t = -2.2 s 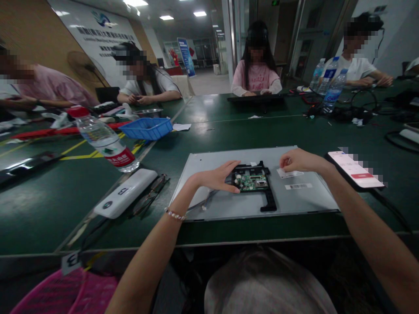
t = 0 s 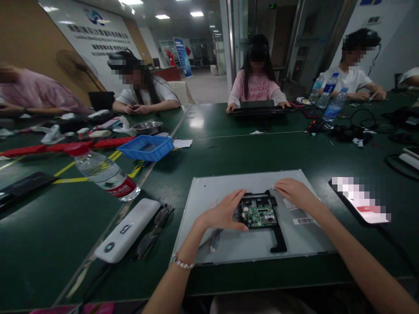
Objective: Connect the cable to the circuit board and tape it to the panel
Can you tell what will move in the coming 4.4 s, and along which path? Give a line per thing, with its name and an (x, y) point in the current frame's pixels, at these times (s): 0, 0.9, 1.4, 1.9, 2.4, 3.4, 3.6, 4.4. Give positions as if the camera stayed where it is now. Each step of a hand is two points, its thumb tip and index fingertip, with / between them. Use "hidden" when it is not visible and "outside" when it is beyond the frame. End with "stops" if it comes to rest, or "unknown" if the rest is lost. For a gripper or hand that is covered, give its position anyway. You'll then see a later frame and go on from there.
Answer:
small white tape piece: (272, 188) (274, 187) (277, 193) (265, 195) (252, 198) (256, 202) stops
left hand: (248, 234)/(246, 190) (247, 233)/(247, 190) (249, 235)/(252, 196) (250, 237)/(250, 192) (250, 234)/(250, 191) (252, 233)/(252, 191) (253, 232)/(252, 191) (283, 236)/(283, 217)
right hand: (278, 190)/(273, 190) (279, 190)/(274, 190) (280, 191)/(276, 191) (262, 192)/(259, 192) (255, 198)/(251, 198) (305, 201)/(296, 186) (303, 205)/(295, 195) (296, 211)/(291, 207)

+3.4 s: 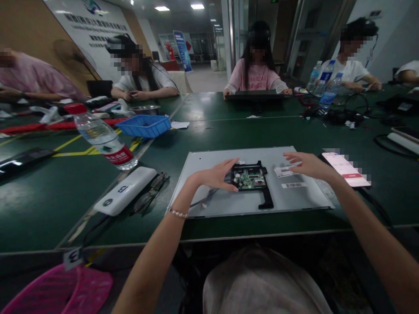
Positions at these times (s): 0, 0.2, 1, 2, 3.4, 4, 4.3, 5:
long white tape strip: hidden hidden (208, 179) (208, 179) (209, 182) (216, 186) (218, 195) (214, 192)
small white tape piece: (278, 172) (279, 172) (274, 175) (270, 180) (269, 184) stops
left hand: (237, 192)/(240, 158) (237, 189)/(239, 157) (264, 191)/(265, 176) (267, 195)/(269, 182) (206, 178)/(207, 164) (208, 174)/(213, 174) (211, 184)/(214, 180) (214, 198)/(214, 185)
right hand: (289, 168)/(282, 156) (288, 172)/(281, 165) (278, 173)/(275, 172) (271, 181)/(268, 180) (283, 195)/(275, 192) (273, 197)/(264, 194) (235, 214)/(224, 201) (218, 225)/(216, 203)

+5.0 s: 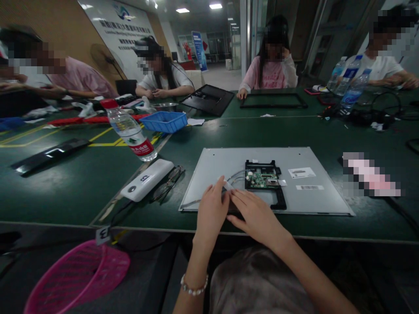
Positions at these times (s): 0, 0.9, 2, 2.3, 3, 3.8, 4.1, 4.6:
long white tape strip: (227, 186) (231, 189) (215, 172) (220, 180) (219, 176) stops
small white tape piece: (255, 161) (255, 161) (255, 161) (255, 161) (255, 160) (279, 157) (280, 157) (276, 149)
small white tape piece: (283, 183) (283, 183) (284, 181) (294, 172) stops
left hand: (227, 192)/(227, 179) (230, 189)/(226, 176) (220, 181)/(225, 177) (224, 179)/(224, 173) (275, 199)/(268, 179) stops
right hand: (231, 218)/(229, 197) (249, 218)/(243, 200) (285, 183)/(283, 182) (299, 174)/(297, 174) (257, 161)/(254, 159) (282, 160)/(283, 162) (284, 162)/(281, 158) (279, 153)/(276, 153)

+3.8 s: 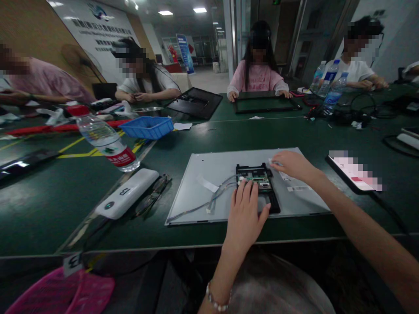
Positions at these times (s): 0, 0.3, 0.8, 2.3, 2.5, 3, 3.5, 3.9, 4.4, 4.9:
small white tape piece: (270, 161) (271, 161) (266, 153) hidden hidden (244, 164) stops
small white tape piece: (284, 176) (284, 176) (284, 176) hidden hidden hidden (284, 175) (285, 175) (291, 182) (293, 180)
right hand: (273, 164)/(274, 165) (275, 165)/(272, 162) (269, 157)/(267, 157) (248, 166)/(245, 168) (248, 164)/(246, 166) (253, 162)/(249, 160) (291, 175)/(286, 171) (292, 176)/(285, 168) (299, 184)/(294, 181) (299, 183)/(294, 176)

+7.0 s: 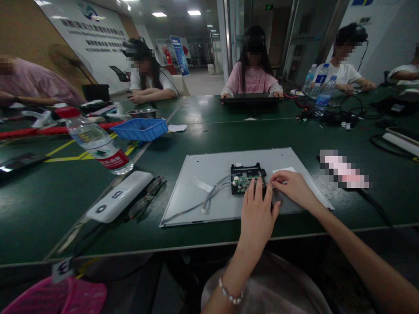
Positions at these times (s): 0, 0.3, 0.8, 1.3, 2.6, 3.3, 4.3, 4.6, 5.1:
long white tape strip: (204, 186) (204, 186) (204, 186) (204, 186) (215, 192) (205, 183) (214, 197) stops
left hand: (278, 203)/(272, 185) (279, 203)/(273, 185) (278, 202)/(272, 185) (278, 202)/(271, 186) (222, 188)/(216, 175) (194, 177)/(196, 182) (211, 199)/(213, 191) (213, 199)/(211, 191) (215, 198)/(209, 188)
right hand: (274, 182)/(271, 184) (275, 180)/(273, 181) (274, 180)/(272, 181) (275, 185)/(270, 186) (284, 200)/(272, 188) (289, 197)/(276, 187) (220, 225)/(212, 211) (221, 231)/(215, 210) (227, 231)/(218, 213)

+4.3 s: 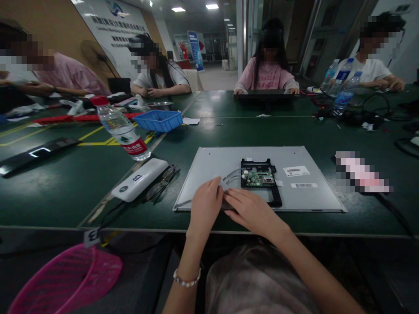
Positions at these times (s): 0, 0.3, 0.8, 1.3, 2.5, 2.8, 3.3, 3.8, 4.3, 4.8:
long white tape strip: (223, 186) (224, 186) (223, 186) (224, 186) (211, 178) stops
small white tape piece: (279, 183) (279, 183) (279, 183) (279, 183) (279, 183) (278, 181) (279, 181) (287, 170) stops
left hand: (220, 188)/(223, 180) (222, 188)/(221, 181) (224, 187)/(219, 177) (216, 185)/(218, 176) (202, 168)/(205, 170) (204, 170)/(202, 161) (264, 195)/(267, 180) (270, 196)/(269, 180) stops
right hand: (228, 212)/(222, 198) (229, 218)/(224, 198) (234, 218)/(227, 201) (241, 212)/(231, 201) (241, 212)/(230, 204) (277, 185)/(271, 182) (284, 181)/(279, 180) (288, 162)/(283, 159) (247, 159)/(245, 161) (264, 155)/(260, 155)

